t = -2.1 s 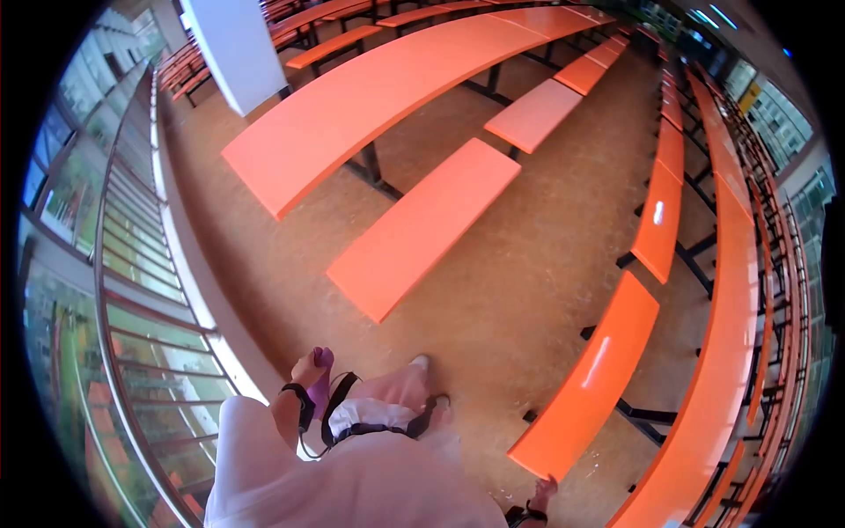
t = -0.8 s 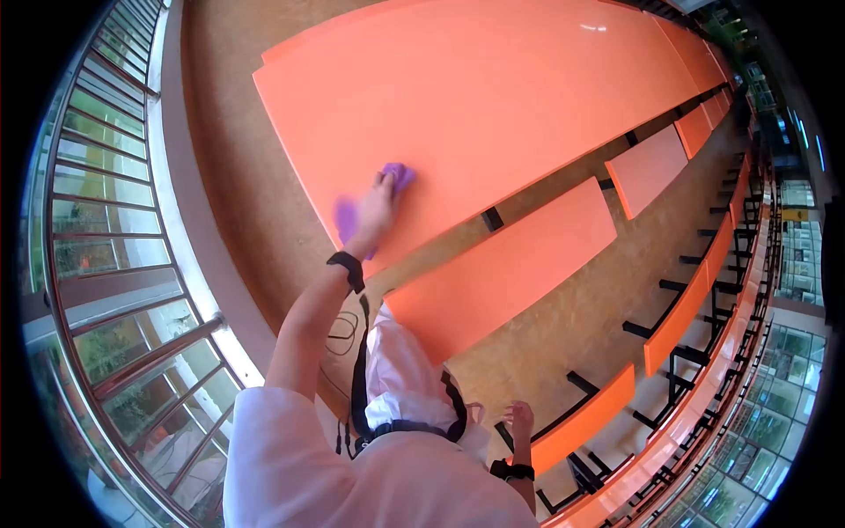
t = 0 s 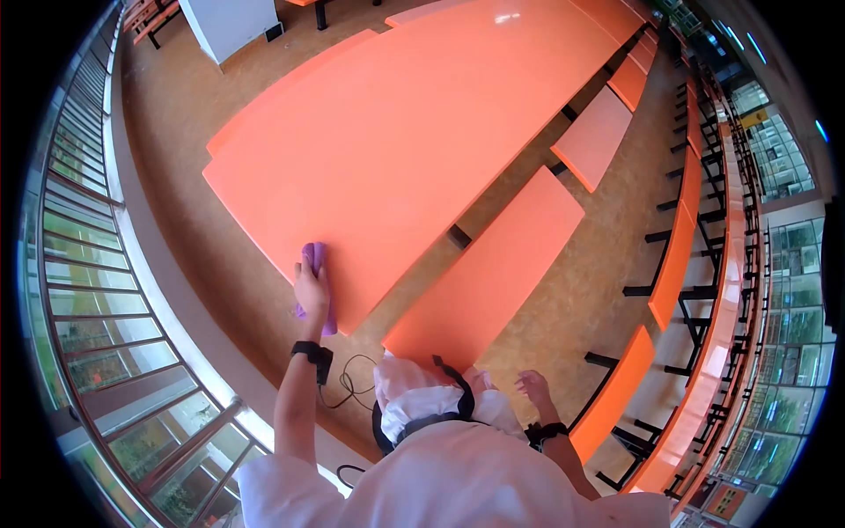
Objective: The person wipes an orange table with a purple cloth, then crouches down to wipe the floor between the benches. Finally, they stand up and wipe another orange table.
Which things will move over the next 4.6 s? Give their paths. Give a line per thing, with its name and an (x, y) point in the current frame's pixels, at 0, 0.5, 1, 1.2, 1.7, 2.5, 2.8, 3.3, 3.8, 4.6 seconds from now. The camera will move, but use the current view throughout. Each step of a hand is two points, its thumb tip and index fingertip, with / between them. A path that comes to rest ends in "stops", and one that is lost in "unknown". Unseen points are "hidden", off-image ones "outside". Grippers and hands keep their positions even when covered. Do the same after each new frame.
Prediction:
purple cloth: (318, 284) (413, 348) (340, 399) (395, 422) (432, 445) (497, 386) (517, 400) (438, 366) (467, 343) (432, 376)
left hand: (321, 264)/(307, 251) (423, 342)/(419, 329) (346, 376)/(331, 362) (398, 398)/(385, 392) (433, 436)/(414, 437) (491, 377)/(476, 377) (514, 392)/(497, 399) (433, 360)/(420, 364) (462, 340)/(452, 338) (427, 373)/(415, 381)
right hand: (522, 372)/(518, 370) (529, 398)/(526, 395) (531, 430)/(526, 429) (546, 431)/(544, 430) (567, 448)/(566, 448) (623, 338)/(621, 336) (620, 283)/(617, 282) (552, 217)/(551, 214) stops

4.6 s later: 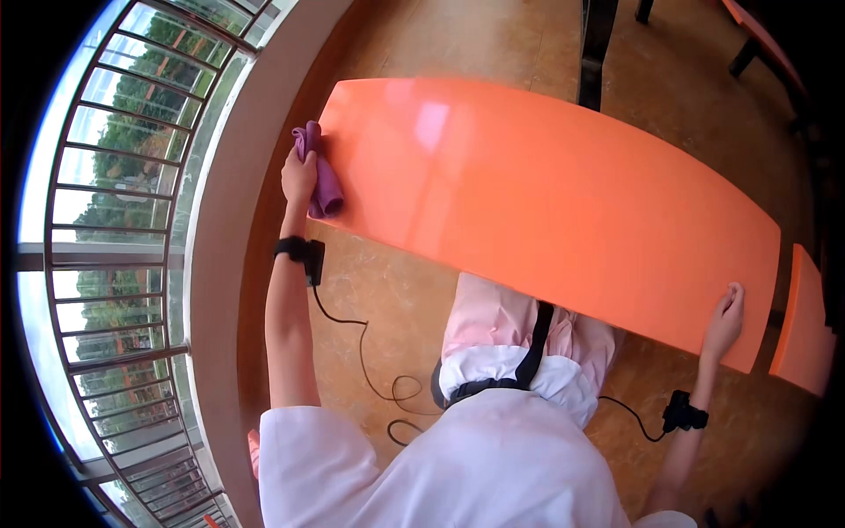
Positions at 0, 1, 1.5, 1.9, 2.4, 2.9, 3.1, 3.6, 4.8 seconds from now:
purple cloth: (319, 169) (343, 138) (478, 103) (668, 291) (490, 138) (661, 279) (517, 221) (698, 341) (681, 297)
left hand: (315, 149)/(300, 141) (340, 118)/(325, 105) (489, 77)/(490, 64) (680, 289)/(692, 257) (488, 100)/(477, 88) (679, 254)/(683, 232) (522, 192)/(524, 160) (704, 330)/(714, 300) (693, 277)/(684, 244)
right hand: (731, 287)/(731, 283) (737, 289)/(737, 284) (737, 286)/(736, 284) (739, 289)/(742, 285) (741, 287)/(741, 285) (740, 293)/(740, 289) (741, 289)/(741, 287) (740, 290)/(740, 288) (748, 295)/(754, 287)

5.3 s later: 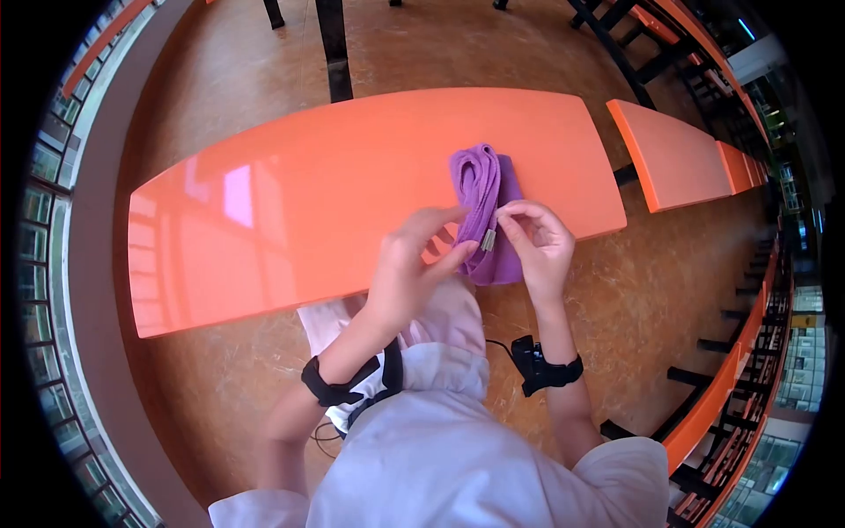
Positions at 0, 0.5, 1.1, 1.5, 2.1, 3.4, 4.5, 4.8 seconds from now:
purple cloth: (486, 211) (488, 199) (344, 246) (574, 191) (459, 180) (534, 200) (470, 193) (625, 182)
left hand: (462, 239)/(465, 215) (277, 226)/(276, 219) (197, 230)/(198, 233) (203, 231)/(202, 237) (206, 233)/(204, 239) (198, 232)/(196, 237) (193, 231)/(192, 243) (188, 236)/(191, 242)
right hand: (504, 215)/(506, 208) (473, 203)/(529, 172) (327, 261)/(305, 229) (568, 192)/(576, 164) (461, 190)/(441, 159) (537, 212)/(528, 181) (467, 202)/(476, 157) (620, 178)/(641, 167)

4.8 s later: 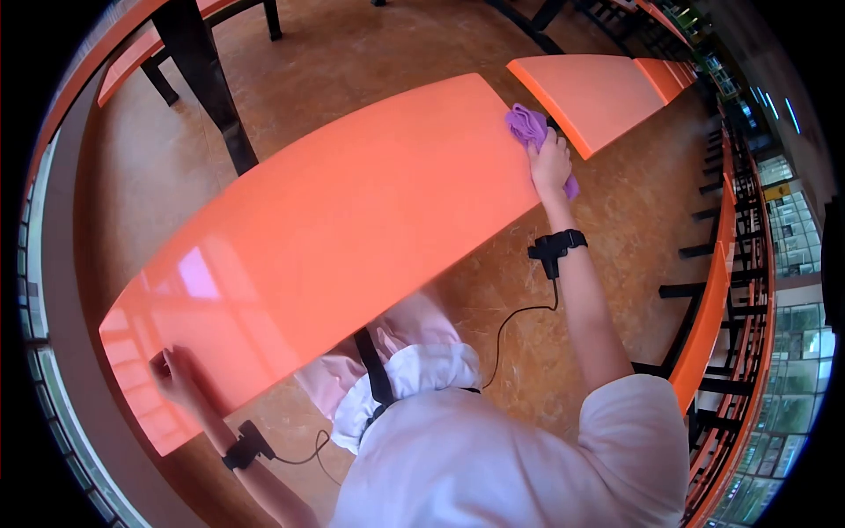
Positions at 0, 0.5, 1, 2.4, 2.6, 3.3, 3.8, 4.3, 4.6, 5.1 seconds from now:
purple cloth: (539, 143) (284, 290) (354, 216) (347, 227) (499, 140) (258, 332) (467, 167) (237, 393) (296, 285) (233, 439)
left hand: (166, 347)/(171, 351) (157, 351)/(161, 353) (163, 440)/(166, 440) (163, 395)/(166, 398) (163, 397)/(167, 400) (164, 396)/(169, 399) (163, 402)/(169, 404) (175, 470)/(178, 468) (210, 473)/(213, 473) (225, 479)/(228, 478)
right hand: (532, 141)/(551, 123) (288, 294)/(268, 271) (358, 228)/(354, 189) (350, 230)/(332, 204) (491, 138)/(503, 116) (251, 350)/(225, 339) (454, 175)/(465, 145) (236, 410)/(215, 406) (305, 296)/(289, 264) (247, 442)/(222, 429)

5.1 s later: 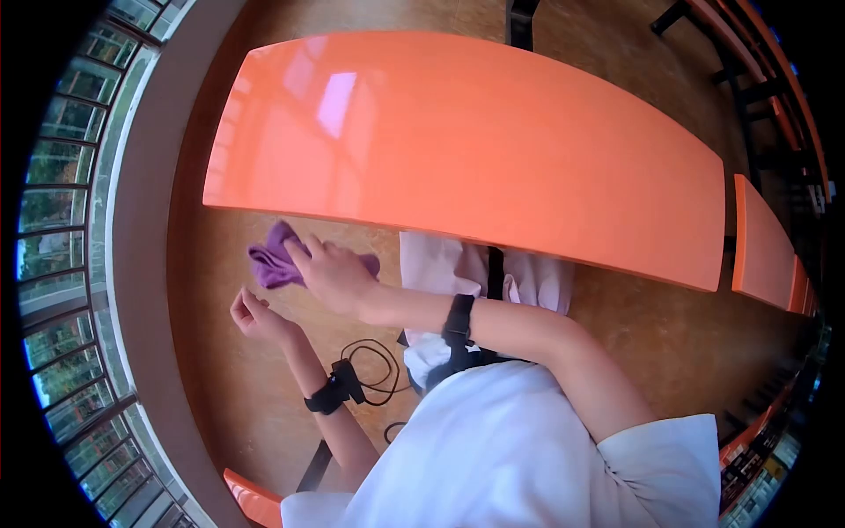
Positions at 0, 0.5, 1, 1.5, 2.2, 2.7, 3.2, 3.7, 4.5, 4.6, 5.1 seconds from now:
purple cloth: (301, 259) (327, 216) (323, 118) (285, 184) (247, 207) (456, 107) (400, 243) (570, 180) (583, 144) (604, 126) (730, 283)
left hand: (243, 288)/(246, 289) (238, 311)/(240, 308) (247, 327)/(243, 320) (253, 300)/(251, 293) (275, 340)/(272, 335) (278, 301)/(276, 293) (285, 305)/(284, 296) (301, 272)/(299, 263) (355, 246)/(352, 234) (370, 246)/(367, 234) (393, 231)/(390, 219)
right hand: (315, 273)/(299, 240) (343, 218)/(344, 179) (314, 99)/(321, 87) (282, 170)/(265, 157) (241, 209)/(226, 203) (466, 96)/(449, 66) (395, 260)/(363, 253) (594, 191)/(576, 153) (584, 153)/(560, 128) (603, 130)/(586, 110) (735, 281)/(744, 270)

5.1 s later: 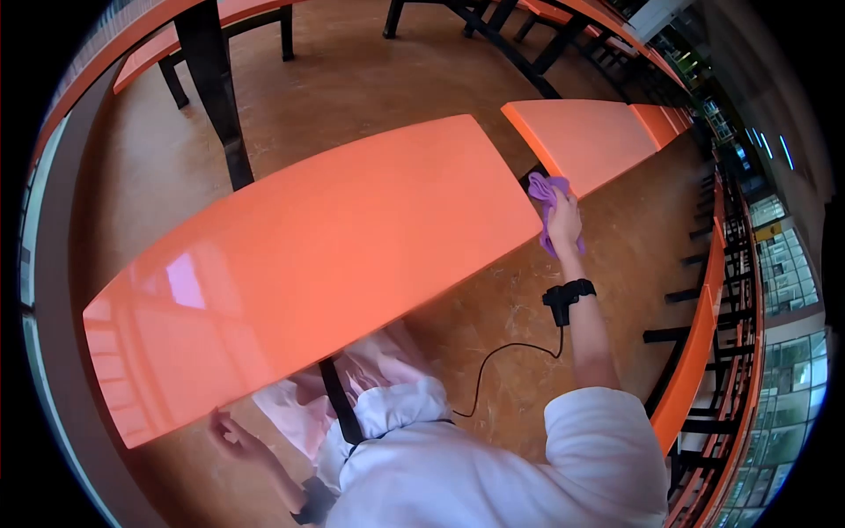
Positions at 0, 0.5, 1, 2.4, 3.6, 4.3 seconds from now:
purple cloth: (552, 209) (526, 233) (500, 224) (490, 196) (476, 166) (246, 291)
left hand: (219, 414)/(213, 407) (199, 403)/(193, 394) (210, 387)/(203, 376) (210, 382)/(204, 373) (196, 403)/(188, 394) (187, 432)/(182, 425)
right hand: (556, 203)/(558, 185) (536, 227)/(540, 204) (512, 231)/(518, 198) (499, 189)/(505, 164) (470, 165)/(474, 138) (248, 295)/(227, 270)

